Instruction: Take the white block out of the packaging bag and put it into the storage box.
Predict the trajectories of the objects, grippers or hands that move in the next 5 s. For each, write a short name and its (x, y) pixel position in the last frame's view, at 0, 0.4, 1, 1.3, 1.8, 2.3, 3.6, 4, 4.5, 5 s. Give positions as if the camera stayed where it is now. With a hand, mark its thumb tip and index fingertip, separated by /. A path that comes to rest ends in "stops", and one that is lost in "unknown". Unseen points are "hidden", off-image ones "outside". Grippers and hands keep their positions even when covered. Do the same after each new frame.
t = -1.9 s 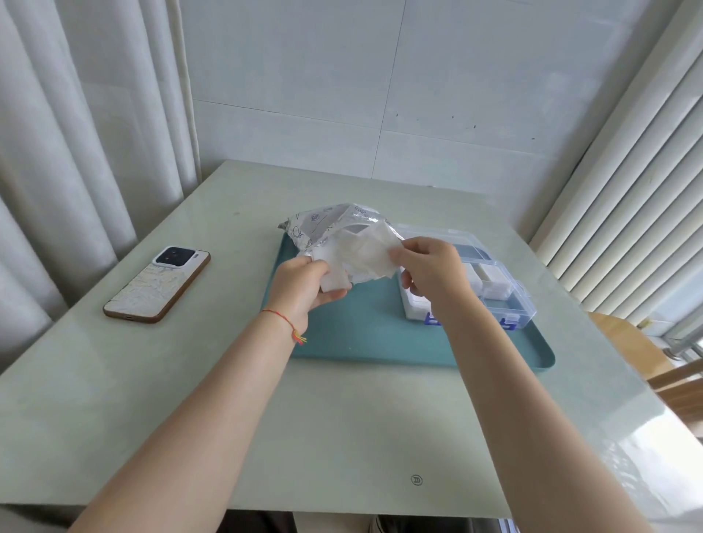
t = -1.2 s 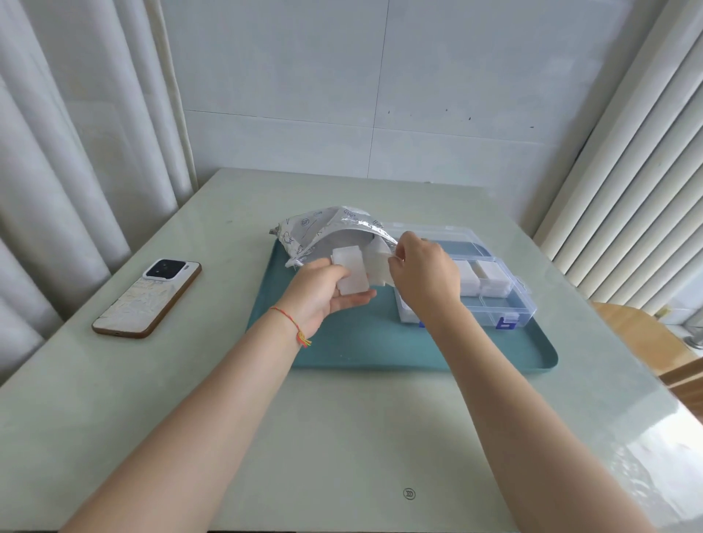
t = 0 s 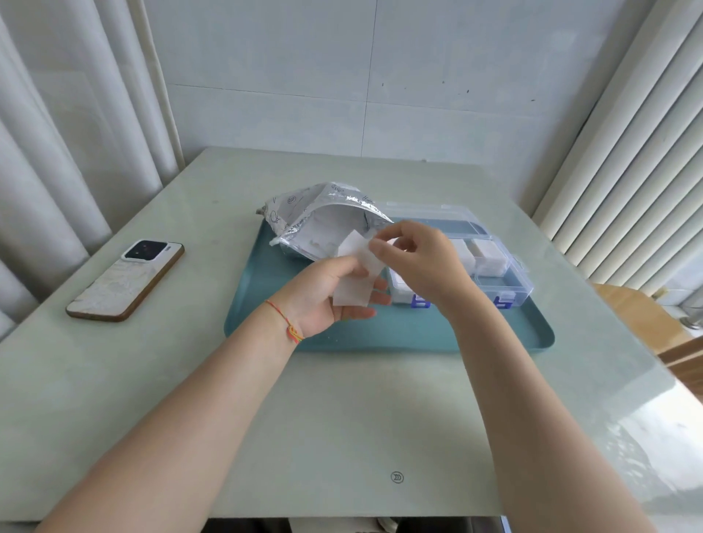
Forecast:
stack of white square pads: (353, 280) (346, 279) (346, 277) (348, 277) (345, 282) (347, 284) hidden (334, 284) (346, 269) (348, 270)
left hand: (366, 268)/(382, 266) (369, 253)/(381, 263) (343, 216)/(378, 255) (350, 220)/(381, 254) (357, 224)/(380, 255) (364, 230)/(391, 256) (388, 301)/(379, 287) (371, 260)/(371, 256) (378, 263)/(376, 260) (379, 275)/(382, 276)
right hand: (375, 241)/(377, 245) (399, 224)/(397, 229) (330, 319)/(337, 245) (329, 313)/(346, 246) (333, 315)/(337, 251) (334, 318)/(343, 253) (345, 257)/(344, 241) (331, 303)/(338, 237) (329, 300)/(338, 240) (333, 304)/(339, 243)

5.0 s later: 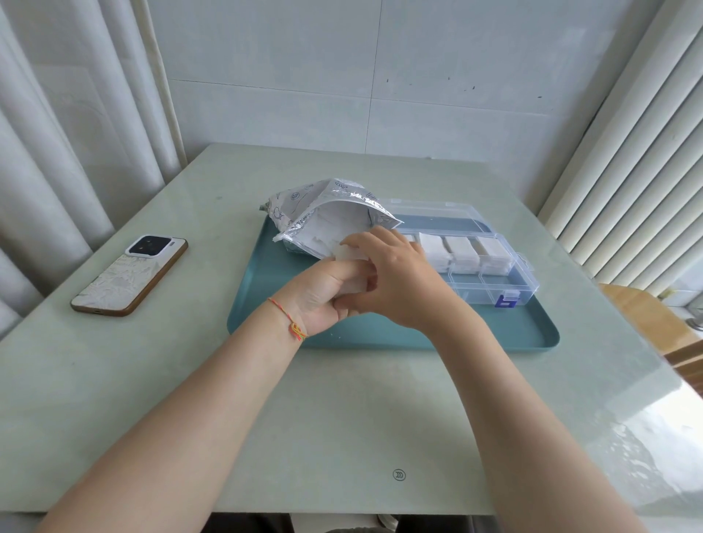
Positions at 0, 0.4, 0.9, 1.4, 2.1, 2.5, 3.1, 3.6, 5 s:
stack of white square pads: (351, 267) (376, 250) (437, 242) (418, 267) (418, 275) (407, 284) stops
stack of white square pads: hidden hidden hidden hidden hidden hidden (348, 233) (376, 229) (365, 274)
left hand: (383, 272)/(386, 273) (404, 269)/(411, 249) (386, 250)/(393, 247) (391, 259)/(402, 259) (400, 263)/(407, 265) (324, 247)/(329, 259) (315, 254)/(315, 270) (366, 241)/(363, 242) (346, 253)/(363, 263)
right hand: (336, 301)/(342, 240) (384, 242)/(370, 229) (438, 233)/(435, 228) (412, 261)/(422, 257) (424, 262)/(431, 265) (359, 264)/(353, 230) (362, 238)/(368, 240) (379, 213)/(379, 234) (364, 266)/(383, 270)

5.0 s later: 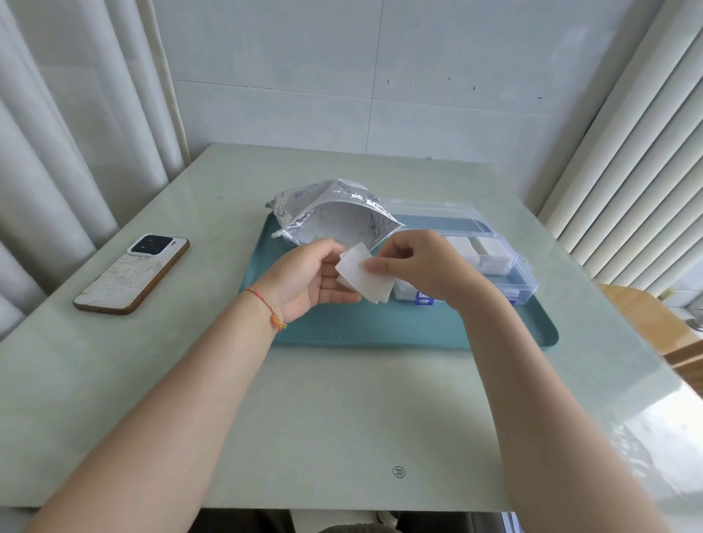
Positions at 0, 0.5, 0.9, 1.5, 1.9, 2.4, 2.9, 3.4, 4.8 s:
stack of white square pads: (366, 273) (355, 263) (350, 262) (341, 283) (342, 283) (340, 280) (345, 278) (349, 275) (407, 239)
left hand: (347, 252)/(364, 262) (353, 257)/(350, 256) (348, 258)/(354, 253) (364, 266)/(370, 260) (364, 267)/(373, 258) (365, 265)/(370, 258) (367, 262)/(374, 251) (373, 264)/(381, 253) (432, 238)/(443, 233)
right hand: (365, 265)/(383, 269) (343, 282)/(366, 255) (335, 298)/(354, 232) (336, 305)/(336, 247) (330, 305)/(338, 250) (326, 304)/(335, 226) (334, 295)/(336, 216) (329, 290)/(338, 212) (390, 262)/(397, 224)

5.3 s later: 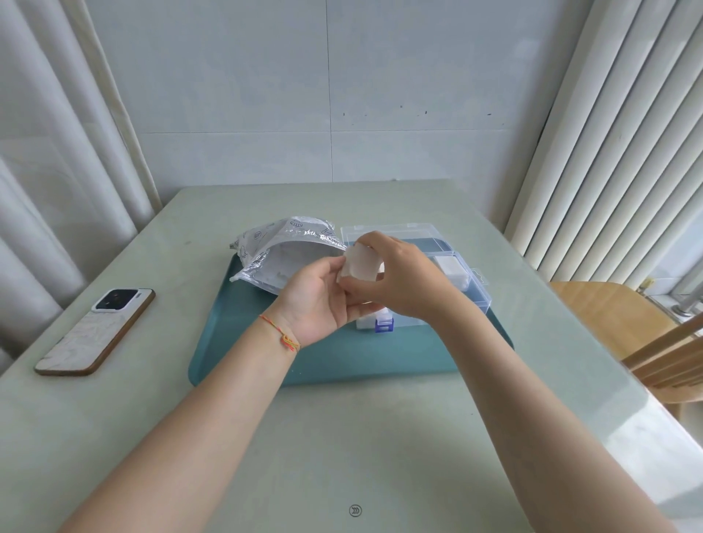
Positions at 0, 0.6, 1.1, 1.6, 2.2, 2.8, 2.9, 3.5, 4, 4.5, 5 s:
stack of white square pads: (361, 264) (352, 270) (372, 263) (401, 276) (398, 293) (403, 306) stops
stack of white square pads: hidden hidden hidden hidden hidden hidden hidden hidden hidden (293, 262) (314, 263)
left hand: (351, 260)/(379, 262) (349, 252)/(379, 259) (367, 264)/(391, 268) (377, 275)/(381, 282) (373, 290)/(386, 293) (395, 289)/(381, 309) (381, 280)/(375, 297) (255, 280)/(260, 248) (255, 271)/(262, 241) (261, 275)/(268, 252) (297, 273)/(297, 292)
right hand: (341, 275)/(356, 249) (327, 295)/(352, 257) (377, 253)/(381, 257) (406, 271)/(407, 272) (406, 301)/(420, 309) (403, 297)/(408, 300) (405, 280)/(413, 288) (312, 283)/(302, 262) (308, 278)/(311, 265) (321, 256)/(322, 266) (331, 255)/(329, 260)

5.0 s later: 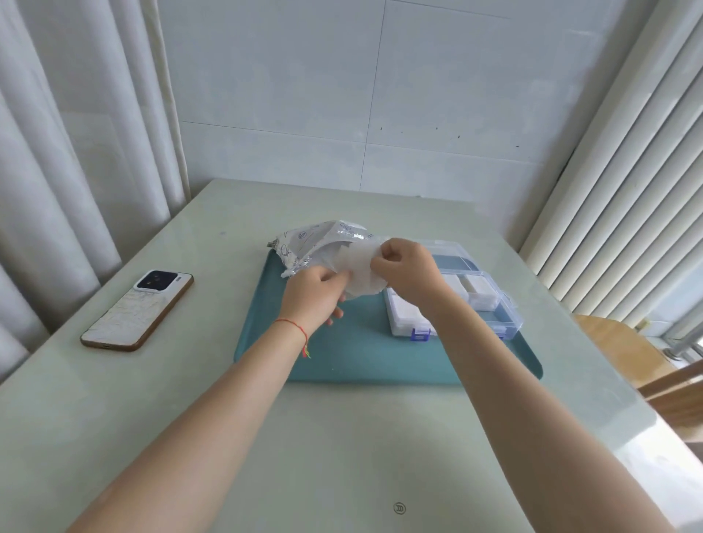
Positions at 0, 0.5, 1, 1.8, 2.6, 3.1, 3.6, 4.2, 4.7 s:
stack of white square pads: (360, 267) (388, 269) (382, 279) (369, 301) (367, 313) (362, 308) (365, 310) (366, 309) (369, 301)
left hand: (343, 275)/(339, 293) (377, 266)/(380, 274) (364, 274)/(368, 289) (381, 276)/(395, 281) (380, 296)/(395, 285) (382, 290)/(391, 281) (388, 286)/(397, 284) (392, 290)/(400, 285) (398, 303)/(401, 297)
right hand: (377, 262)/(375, 266) (399, 256)/(400, 265) (394, 272)/(400, 277) (369, 287)/(384, 268) (355, 343)/(365, 264) (354, 342)/(364, 267) (363, 333)/(362, 271) (355, 335)/(363, 252) (352, 338)/(367, 248)

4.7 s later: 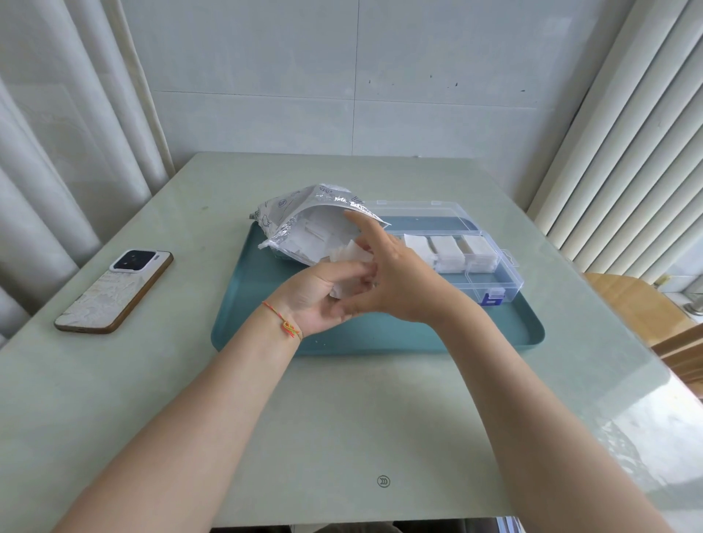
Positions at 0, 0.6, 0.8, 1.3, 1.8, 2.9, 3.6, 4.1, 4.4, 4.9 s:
stack of white square pads: (349, 268) (343, 276) (341, 273) (338, 279) (339, 283) hidden (363, 240) (408, 235) (422, 241) (443, 242)
left hand: (380, 268)/(385, 262) (367, 250)/(374, 247) (350, 222)/(362, 245) (319, 215)/(366, 248) (315, 222)/(367, 255) (383, 282)/(386, 266) (388, 238)/(390, 238) (435, 236)/(433, 226) (453, 255)/(451, 235) (407, 240)/(417, 235)
right hand: (332, 308)/(345, 211) (334, 303)/(338, 214) (334, 304)/(337, 213) (330, 307)/(332, 248) (331, 316)/(326, 246) (346, 245)/(345, 228) (350, 278)/(350, 208) (393, 266)/(384, 188) (433, 228)/(420, 216) (451, 232)/(447, 224)

